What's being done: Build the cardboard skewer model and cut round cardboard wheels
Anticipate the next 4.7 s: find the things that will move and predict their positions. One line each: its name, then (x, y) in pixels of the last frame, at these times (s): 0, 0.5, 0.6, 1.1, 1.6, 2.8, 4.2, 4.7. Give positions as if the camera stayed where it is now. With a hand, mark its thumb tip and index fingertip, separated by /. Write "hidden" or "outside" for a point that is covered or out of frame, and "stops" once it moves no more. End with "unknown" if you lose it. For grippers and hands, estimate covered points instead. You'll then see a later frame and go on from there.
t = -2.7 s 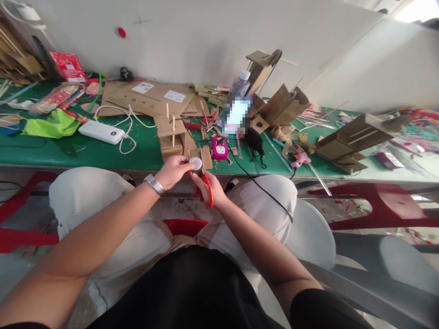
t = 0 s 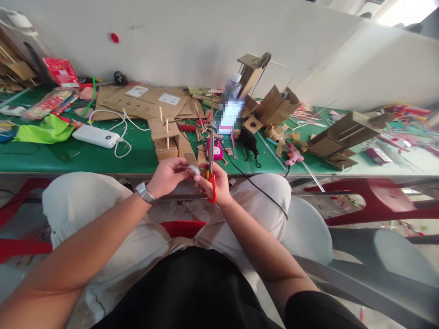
orange-handled scissors: (211, 170) (205, 170) (207, 170) (208, 171) (207, 171) (209, 171) (194, 175) (194, 176)
white bottle cap: (194, 171) (193, 173) (195, 172) (198, 171) (199, 170) (191, 167) (175, 154) (177, 156)
small cardboard wheel piece: (192, 162) (195, 166) (198, 165) (202, 163) (201, 163) (196, 161) (179, 147) (180, 149)
left hand: (201, 174)/(191, 170) (195, 176)/(190, 175) (198, 178)/(194, 173) (199, 176)/(197, 172) (199, 176)/(198, 171) (192, 169)/(191, 170) (181, 153)/(176, 154) (183, 155)/(179, 155)
right hand: (192, 174)/(198, 169) (189, 171)/(197, 174) (192, 170)/(196, 173) (198, 167)/(202, 182) (197, 166)/(201, 180) (193, 171)/(196, 170) (188, 186)/(187, 168) (193, 182)/(186, 163)

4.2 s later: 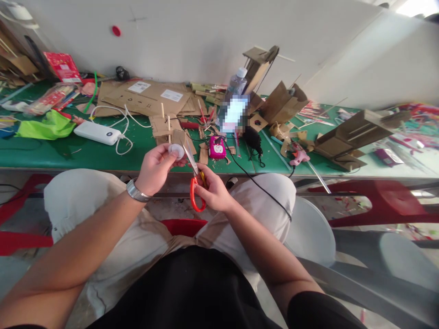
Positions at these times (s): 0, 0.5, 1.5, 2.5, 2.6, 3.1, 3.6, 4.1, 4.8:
orange-handled scissors: (196, 174) (196, 175) (197, 177) (198, 177) (198, 177) (199, 181) (199, 182) (199, 185) (195, 188)
white bottle cap: (176, 152) (178, 154) (179, 157) (182, 161) (181, 162) (179, 164) (178, 166) (176, 170) (172, 176)
small cardboard wheel piece: (180, 145) (182, 147) (184, 150) (187, 156) (187, 156) (184, 159) (183, 162) (181, 167) (178, 175)
left hand: (182, 152)/(177, 152) (185, 153)/(181, 153) (187, 157)/(182, 156) (189, 161)/(184, 163) (188, 160)/(184, 163) (182, 164)/(181, 167) (181, 165)/(180, 167) (176, 169)/(181, 152) (168, 173)/(178, 153)
right hand: (190, 185)/(189, 167) (195, 181)/(188, 161) (190, 187)/(188, 173) (190, 187)/(197, 185) (189, 187)/(198, 185) (190, 188)/(197, 187) (191, 187)/(199, 189) (190, 191)/(198, 192) (187, 193)/(197, 195)

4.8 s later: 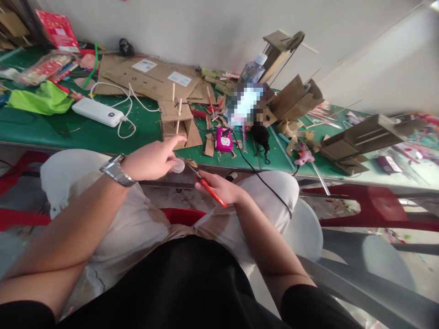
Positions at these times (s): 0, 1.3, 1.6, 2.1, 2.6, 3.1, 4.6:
orange-handled scissors: (201, 179) (195, 179) (198, 178) (208, 168) (216, 162) (209, 166) (216, 158)
white bottle cap: (178, 165) (173, 167) (176, 162) (177, 151) (199, 148) (196, 145) (200, 146)
small cardboard wheel piece: (185, 164) (180, 166) (182, 161) (179, 152) (200, 150) stops
left hand: (174, 162)/(186, 141) (169, 163)/(181, 136) (173, 158)/(181, 133) (179, 151)/(178, 145) (200, 148)/(193, 146) (203, 138)/(197, 151) (207, 147)/(198, 157)
right hand: (193, 184)/(202, 186) (187, 186)/(198, 189) (187, 183)/(199, 185) (195, 173)/(203, 177) (207, 156)/(209, 166) (197, 164)/(202, 172) (204, 155)/(206, 163)

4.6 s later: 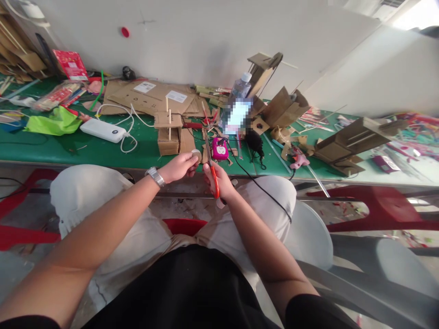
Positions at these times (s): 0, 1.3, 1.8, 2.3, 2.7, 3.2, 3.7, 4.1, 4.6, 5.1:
orange-handled scissors: (211, 166) (206, 170) (206, 171) (205, 172) (204, 170) (213, 167) (216, 167) (216, 167) (213, 168) (221, 164)
small cardboard wheel piece: (197, 158) (195, 160) (194, 160) (194, 160) (195, 158) (200, 170) (204, 165) (204, 165) (204, 165) (197, 161)
left hand: (203, 156)/(195, 166) (193, 156)/(185, 164) (194, 155)/(187, 164) (196, 155)/(190, 165) (196, 158)/(189, 166) (203, 179)/(198, 180) (201, 166)/(196, 167) (202, 165)/(198, 166) (203, 164)/(200, 164) (200, 160)/(199, 154)
right hand: (200, 165)/(203, 171) (196, 173)/(203, 179) unknown

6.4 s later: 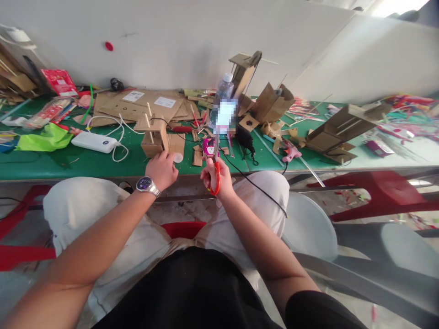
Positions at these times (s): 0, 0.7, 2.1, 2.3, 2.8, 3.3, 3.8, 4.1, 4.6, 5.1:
orange-handled scissors: (216, 162) (211, 164) (206, 172) (205, 172) (206, 174) (207, 174) (208, 174) stops
white bottle cap: (178, 157) (186, 158) (186, 170) (185, 170) (185, 171) (186, 172) (186, 175) (186, 177) (167, 173) (180, 173)
small cardboard wheel piece: hidden hidden (191, 171) (191, 171) (192, 173) (191, 174) (191, 176) (190, 179) (170, 176) (184, 176)
left hand: (174, 167)/(177, 157) (187, 157)/(186, 162) (190, 175)/(195, 164) (188, 175)/(193, 165) (189, 177)/(192, 167) (190, 181)/(192, 168) (190, 185)/(192, 171) (188, 188)/(192, 174) (161, 181)/(172, 168) (181, 181)/(184, 168)
right hand: (208, 156)/(204, 159) (198, 163)/(201, 159) (187, 182)/(191, 167) (188, 183)/(191, 168) (188, 182)/(191, 173) (188, 182)/(192, 175) (187, 184)/(195, 174) (189, 187)/(198, 175) (193, 176)/(197, 171) (192, 173)/(197, 169)

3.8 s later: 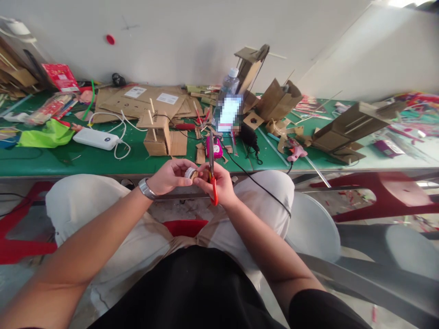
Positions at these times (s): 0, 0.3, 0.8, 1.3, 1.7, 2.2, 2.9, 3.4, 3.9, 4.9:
orange-handled scissors: (212, 173) (213, 172) (213, 170) (213, 169) (210, 168) (205, 171) (205, 168) (199, 170) (196, 171) (204, 167)
white bottle cap: (189, 174) (189, 176) (170, 172) (183, 172) (188, 166) (187, 167) (148, 159) (166, 164) (145, 154) (150, 160)
small cardboard wheel piece: (194, 175) (194, 178) (173, 175) (187, 175) (192, 169) (192, 172) (175, 164) stops
left hand: (193, 184)/(195, 170) (191, 187)/(194, 172) (164, 181)/(174, 167) (184, 180)/(187, 167) (194, 175)/(189, 163) (193, 172)/(191, 166) (154, 165)/(144, 146) (172, 171)/(164, 163) (147, 160)/(147, 149) (158, 167)/(152, 161)
right hand: (190, 183)/(198, 173) (192, 186)/(201, 174) (196, 175)/(200, 170) (195, 172)/(200, 168) (192, 173)/(195, 163) (186, 181)/(190, 167) (188, 174)/(192, 166) (184, 175)/(190, 171) (183, 178)/(188, 173) (189, 170)/(194, 168)

